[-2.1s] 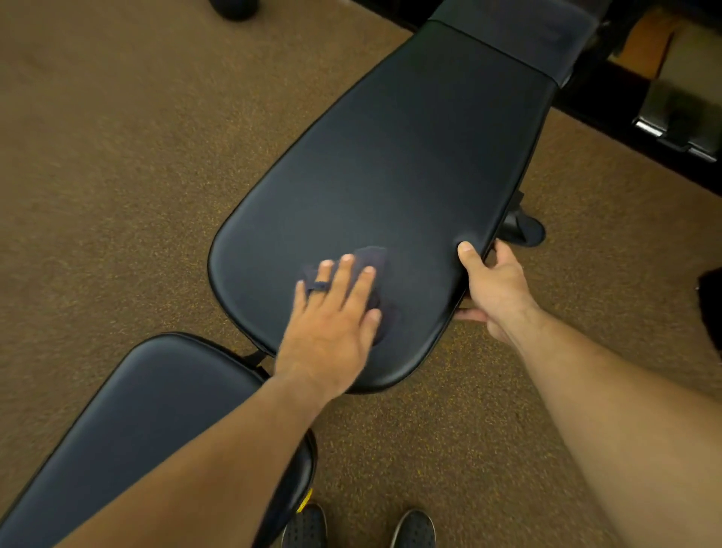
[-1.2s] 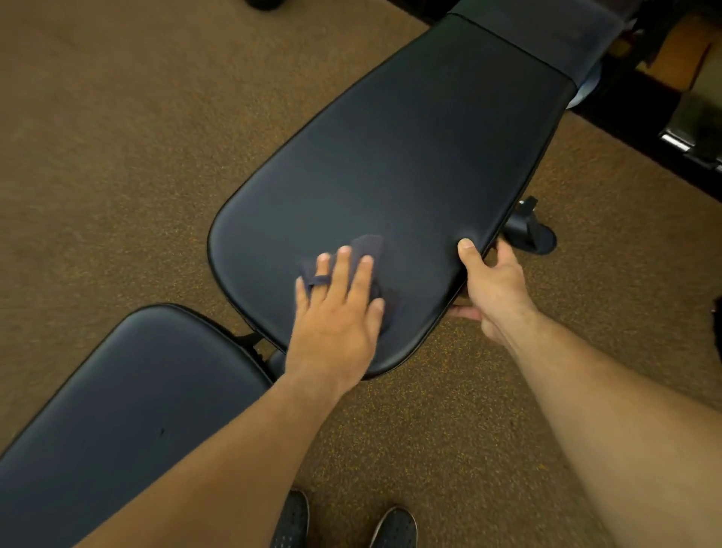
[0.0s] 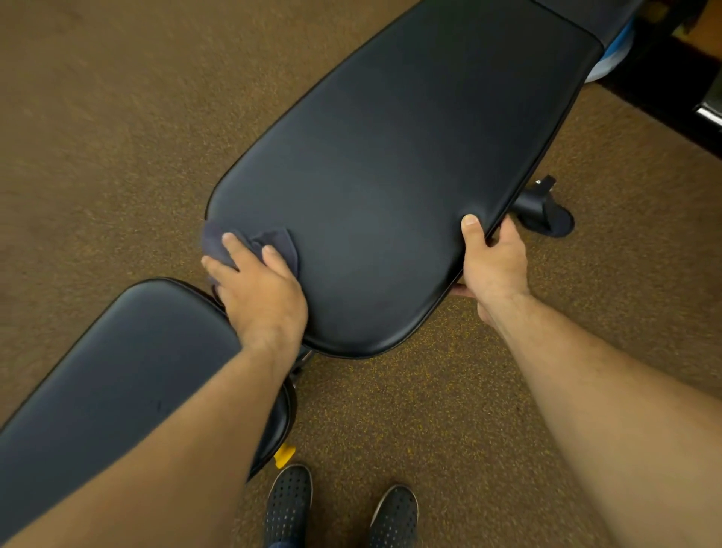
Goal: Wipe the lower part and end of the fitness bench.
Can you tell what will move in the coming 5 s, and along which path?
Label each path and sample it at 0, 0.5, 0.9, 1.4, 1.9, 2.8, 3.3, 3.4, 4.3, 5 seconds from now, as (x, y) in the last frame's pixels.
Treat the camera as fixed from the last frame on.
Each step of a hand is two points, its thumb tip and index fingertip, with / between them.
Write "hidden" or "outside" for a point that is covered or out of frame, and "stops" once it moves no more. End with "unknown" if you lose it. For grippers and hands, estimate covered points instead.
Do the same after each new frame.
dark gray cleaning cloth: (248, 249) (370, 284) (428, 292) (443, 252) (500, 236) (382, 356) (353, 365) (346, 367) (270, 390) (251, 395)
left hand: (263, 245)/(223, 234) (401, 311)/(383, 277) (395, 269)/(396, 223) (307, 202)/(302, 183) (252, 160)/(231, 153) (247, 176)/(222, 162) (233, 178)/(221, 162) (228, 178)/(215, 159) (216, 264)/(226, 270) (127, 333)/(134, 299)
right hand: (470, 215)/(479, 206) (478, 226)/(488, 215) (469, 283)/(503, 259) (400, 244)/(453, 228) (497, 220)/(482, 243) (418, 328)/(388, 328) unknown

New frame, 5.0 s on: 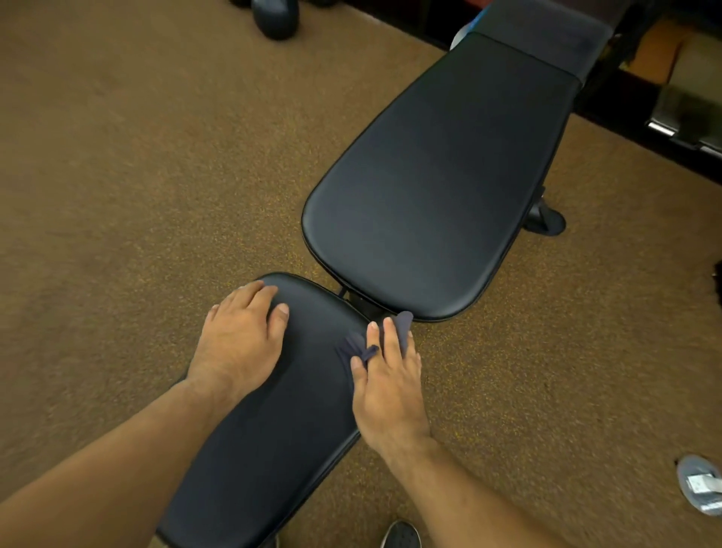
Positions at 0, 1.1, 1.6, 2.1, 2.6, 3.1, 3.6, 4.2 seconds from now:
dark gray cleaning cloth: (372, 348) (365, 320) (354, 347) (349, 357) (321, 313) (315, 328) (318, 327) (275, 279)
left hand: (281, 305)/(270, 285) (245, 302)/(235, 288) (244, 304)/(235, 291) (241, 305)/(237, 293) (237, 306)/(237, 293) (239, 301)/(240, 294) (236, 299)/(239, 298) (224, 298)/(238, 293)
right hand: (357, 355)/(376, 320) (346, 329)/(374, 301) (328, 362)/(351, 333) (316, 384)/(339, 354) (300, 318)/(318, 280) (288, 332)/(320, 298) (302, 349)/(317, 308) (266, 283)/(286, 269)

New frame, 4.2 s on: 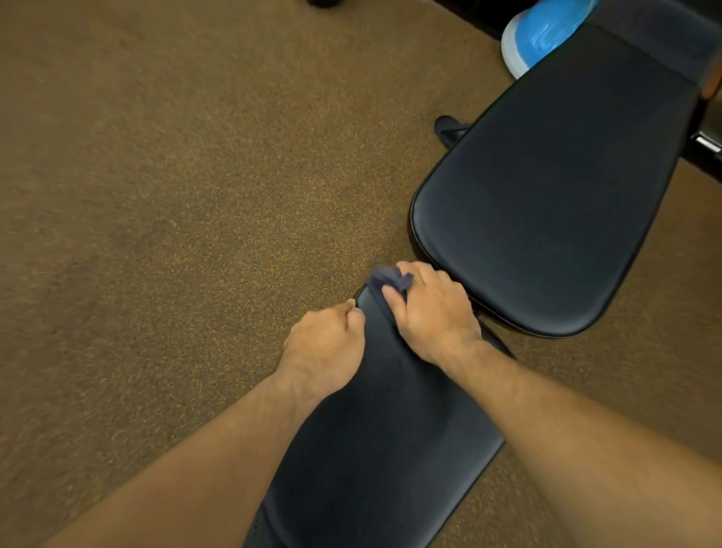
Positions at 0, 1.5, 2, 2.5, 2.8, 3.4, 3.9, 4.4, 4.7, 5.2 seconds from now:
dark gray cleaning cloth: (391, 282) (440, 308) (458, 304) (354, 269) (339, 316) (398, 328) (374, 295) (366, 320) (330, 298) (392, 282)
left hand: (353, 303)/(352, 295) (342, 277)/(351, 287) (345, 275)/(352, 286) (325, 267)/(339, 283) (299, 269)/(311, 283) (312, 312)/(328, 316) (301, 319)/(319, 324) (291, 296)/(306, 291) (283, 302)/(297, 290) (419, 290)/(388, 256)
right hand: (389, 287)/(399, 271) (435, 307)/(453, 296) (457, 302)/(471, 311) (342, 273)/(366, 281) (333, 320)/(350, 315) (376, 353)/(378, 307) (354, 295)/(365, 265) (340, 351)/(346, 317) (316, 307)/(341, 291) (441, 295)/(431, 270)

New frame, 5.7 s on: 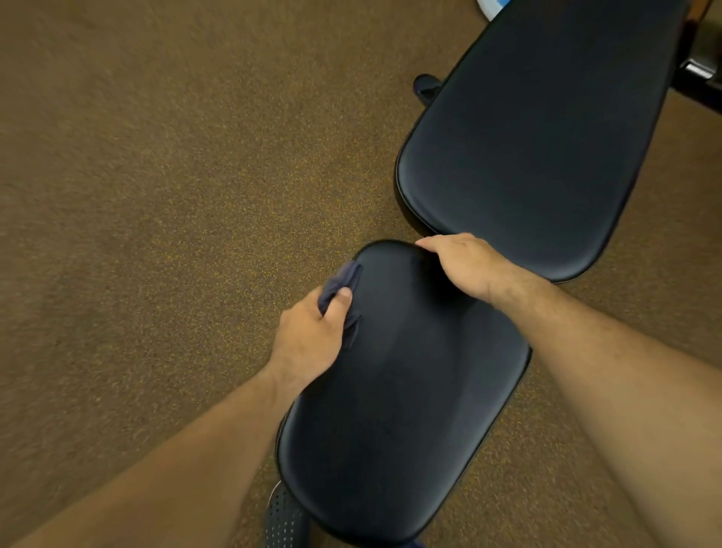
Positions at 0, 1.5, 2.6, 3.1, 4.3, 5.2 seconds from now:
dark gray cleaning cloth: (343, 294) (337, 295) (357, 311) (377, 290) (398, 295) (437, 344)
left hand: (344, 286)/(342, 292) (338, 284)/(337, 303) (379, 349)/(365, 293) (413, 316)/(400, 269) (327, 278)/(339, 277) (335, 294)/(337, 284)
right hand: (428, 239)/(418, 255) (421, 248)/(410, 236) (422, 249)/(414, 234) (442, 247)/(427, 250) (365, 322)/(369, 287) (430, 385)/(415, 358)

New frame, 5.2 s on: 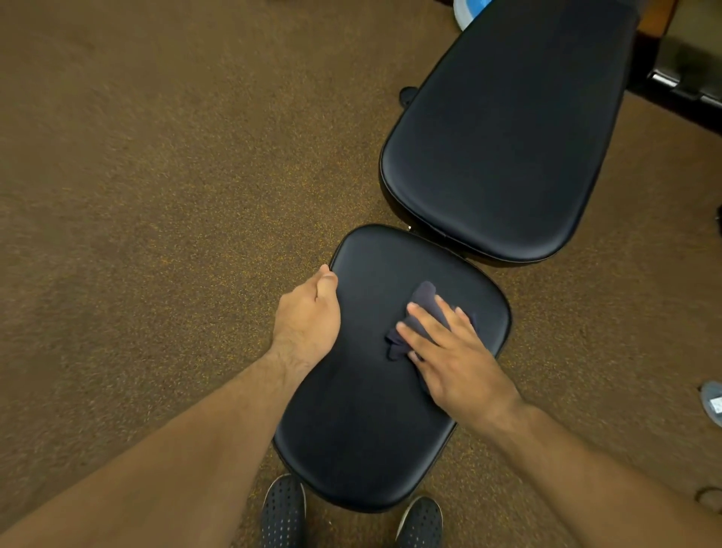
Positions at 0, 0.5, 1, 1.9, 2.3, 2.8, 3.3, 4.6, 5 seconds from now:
dark gray cleaning cloth: (422, 319) (425, 317) (438, 290) (497, 345) (508, 316) (502, 327) (476, 368) (446, 367) (420, 390)
left hand: (324, 270)/(327, 265) (327, 275)/(325, 264) (331, 276)/(324, 263) (338, 281)/(324, 262) (335, 281)/(323, 262) (334, 281)/(323, 261) (335, 281)/(326, 261) (302, 334)/(303, 310) (297, 334)/(302, 314)
right hand: (416, 356)/(402, 335) (419, 353)/(407, 329) (429, 317)/(420, 293) (487, 343)/(518, 328) (509, 312)/(520, 306) (495, 328)/(521, 320) (464, 368)/(501, 353) (416, 374)/(435, 339) (381, 410)/(395, 378)

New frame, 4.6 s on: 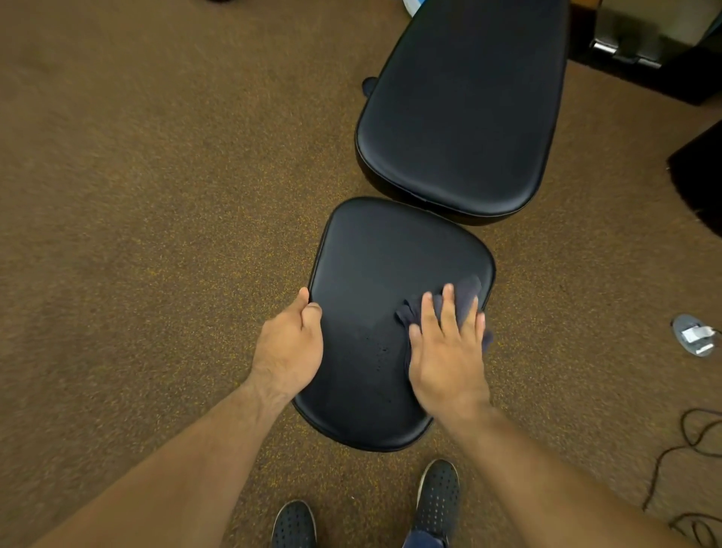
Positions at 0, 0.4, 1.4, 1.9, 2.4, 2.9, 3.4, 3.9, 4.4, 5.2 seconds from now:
dark gray cleaning cloth: (442, 314) (422, 339) (378, 334) (334, 294) (298, 302) (321, 314) (302, 352) (297, 356) (305, 334) (300, 356)
left hand: (307, 300)/(304, 282) (302, 301)/(303, 287) (283, 304)/(305, 332) (235, 310)/(256, 317) (217, 314)/(243, 306) (318, 289)/(305, 270) (289, 324)/(302, 331) (284, 323)/(305, 337) (294, 308)/(301, 313) (316, 357)/(281, 340)
right hand: (416, 323)/(429, 293) (389, 361)/(397, 334) (357, 369)/(344, 339) (309, 324)/(295, 302) (263, 357)/(276, 349) (345, 281)/(328, 261) (345, 287)/(329, 265) (342, 289)/(326, 266) (344, 291)/(328, 266) (347, 293)/(330, 270)

